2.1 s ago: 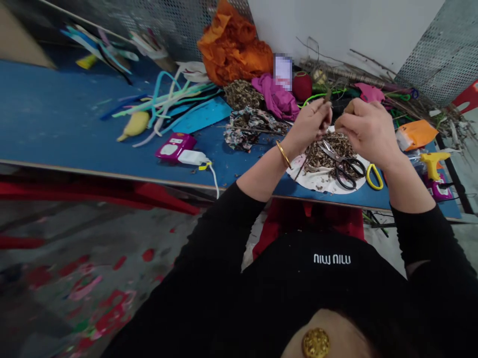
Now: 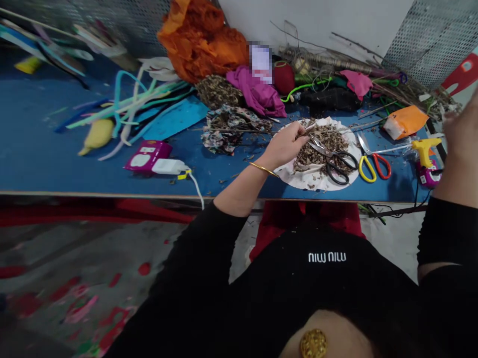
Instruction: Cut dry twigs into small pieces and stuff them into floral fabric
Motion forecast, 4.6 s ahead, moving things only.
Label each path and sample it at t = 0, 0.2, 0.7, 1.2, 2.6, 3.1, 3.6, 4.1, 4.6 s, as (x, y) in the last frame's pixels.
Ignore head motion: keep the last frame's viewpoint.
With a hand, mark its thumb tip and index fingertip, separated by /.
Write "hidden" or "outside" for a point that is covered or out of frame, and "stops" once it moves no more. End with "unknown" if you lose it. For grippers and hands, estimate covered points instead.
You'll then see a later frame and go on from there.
black-handled scissors: (332, 160) (332, 160) (332, 152) (324, 144) (322, 144) (318, 146) (317, 147) (318, 149) (320, 150)
short dry twig: (288, 140) (273, 150) (272, 147) (272, 154) (276, 158) (277, 159) stops
left hand: (306, 140)/(301, 139) (304, 142)/(303, 141) (301, 137)/(304, 139) (301, 137)/(301, 142) (305, 147)/(307, 152) (308, 147)/(308, 155) (308, 148)/(307, 156) (307, 149)/(306, 158) (308, 150)/(312, 157)
right hand: (431, 110)/(463, 91) (363, 156)/(364, 146) (342, 164)/(341, 150) (332, 167)/(336, 152) (333, 166)/(332, 155) (329, 166)/(329, 156) (331, 166)/(329, 157) stops

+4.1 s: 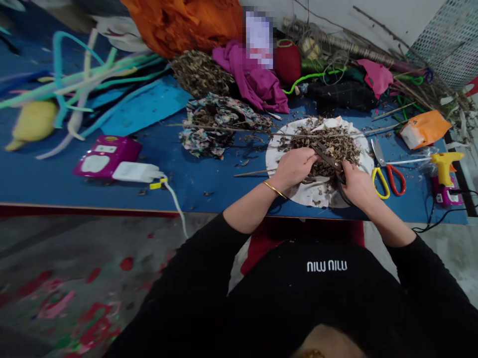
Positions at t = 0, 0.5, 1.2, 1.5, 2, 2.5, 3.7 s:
left hand: (315, 156)/(312, 166) (316, 157)/(319, 164) (314, 155)/(318, 159) (315, 158)/(318, 161) (314, 158)/(314, 168) (319, 158)/(315, 170) (319, 165)/(318, 172)

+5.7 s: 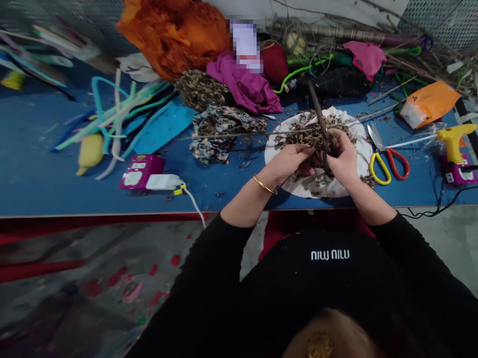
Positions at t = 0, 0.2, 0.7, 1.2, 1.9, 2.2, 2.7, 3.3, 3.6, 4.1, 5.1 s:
black-handled scissors: (323, 133) (320, 135) (344, 150) (328, 153) (331, 156) (333, 157) (333, 153) (333, 155) (334, 156) (342, 152) (338, 153)
short dry twig: (297, 156) (297, 156) (283, 149) (281, 153) (285, 152) (286, 149) (287, 150) (288, 151) (288, 148) (288, 148) (291, 150)
left hand: (319, 147)/(319, 158) (319, 147)/(312, 160) (301, 138)/(289, 150) (301, 148)/(300, 156) (302, 150)/(305, 156) (302, 147)/(306, 148) (301, 148)/(307, 144) (302, 151)/(304, 146) (301, 150)/(301, 143) (298, 145)/(301, 144) (305, 146)/(309, 148)
right hand: (319, 153)/(322, 134) (318, 153)/(321, 134) (338, 163)/(343, 143) (329, 167)/(334, 146) (339, 165)/(337, 150) (339, 166)/(336, 153) (333, 163)/(340, 144) (341, 162)/(341, 151) (341, 164)/(339, 154) (343, 164)/(340, 154) (327, 163)/(336, 150)

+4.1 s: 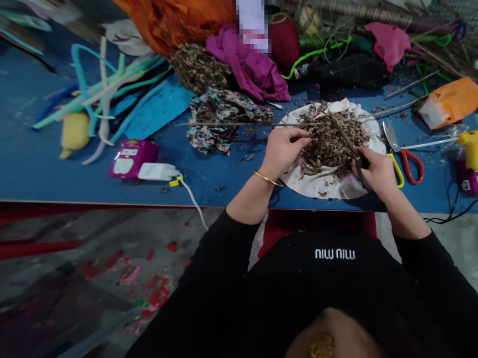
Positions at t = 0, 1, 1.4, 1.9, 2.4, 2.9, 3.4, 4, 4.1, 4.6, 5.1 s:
black-handled scissors: (354, 151) (350, 152) (356, 139) (351, 134) (342, 141) (366, 150) (357, 160) (350, 158) (351, 157) (348, 159) (348, 160)
short dry twig: (296, 142) (300, 145) (304, 147) (309, 152) (313, 152) (301, 143) (300, 139) (310, 149) (310, 150) stops
left hand: (307, 140)/(311, 139) (316, 142)/(319, 144) (319, 146)/(321, 147) (322, 153)/(320, 161) (321, 153)/(320, 160) (312, 137)/(312, 148) (313, 127)/(312, 143) (319, 150)/(324, 159) (318, 151)/(323, 161) (321, 151)/(322, 162) (322, 154)/(323, 164)
right hand: (354, 164)/(351, 153) (339, 162)/(347, 148) (341, 154)/(351, 137) (337, 144)/(345, 125) (332, 150)/(334, 139) (351, 160)/(360, 140) (347, 168)/(356, 157) (339, 167)/(348, 154) (339, 167)/(348, 154) (351, 169)/(348, 159) (350, 168)/(349, 160)

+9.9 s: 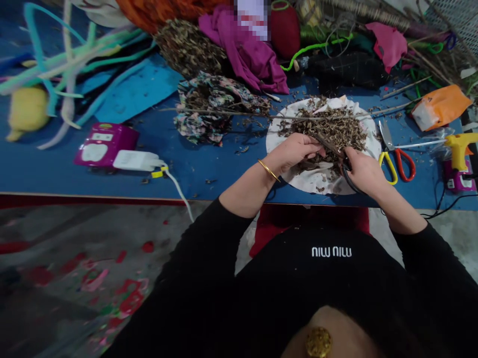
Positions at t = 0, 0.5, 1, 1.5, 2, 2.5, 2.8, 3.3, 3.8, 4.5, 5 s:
black-handled scissors: (339, 157) (347, 154) (342, 160) (343, 158) (341, 157) (340, 158) (343, 155) (351, 156) (344, 157) stops
short dry twig: (311, 145) (311, 142) (309, 143) (311, 143) (313, 143) (312, 145) (312, 142) (311, 133) (315, 142) (314, 145) (316, 147)
left hand: (320, 151)/(324, 157) (319, 144)/(322, 153) (318, 147)/(324, 154) (318, 147)/(321, 152) (317, 148)/(321, 154) (317, 150)/(321, 155) (318, 145)/(320, 152) (315, 137)/(320, 141) (320, 147)/(324, 153) (318, 151)/(321, 156) (317, 152)/(321, 158)
right hand: (343, 167)/(343, 159) (345, 164)/(347, 157) (336, 167)/(341, 159) (344, 166)/(342, 160) (344, 166)/(342, 159) (344, 166)/(342, 158) (341, 164)/(345, 156) (344, 167)/(354, 153) (335, 165)/(343, 156) (344, 167)/(342, 158) (344, 168)/(343, 160)

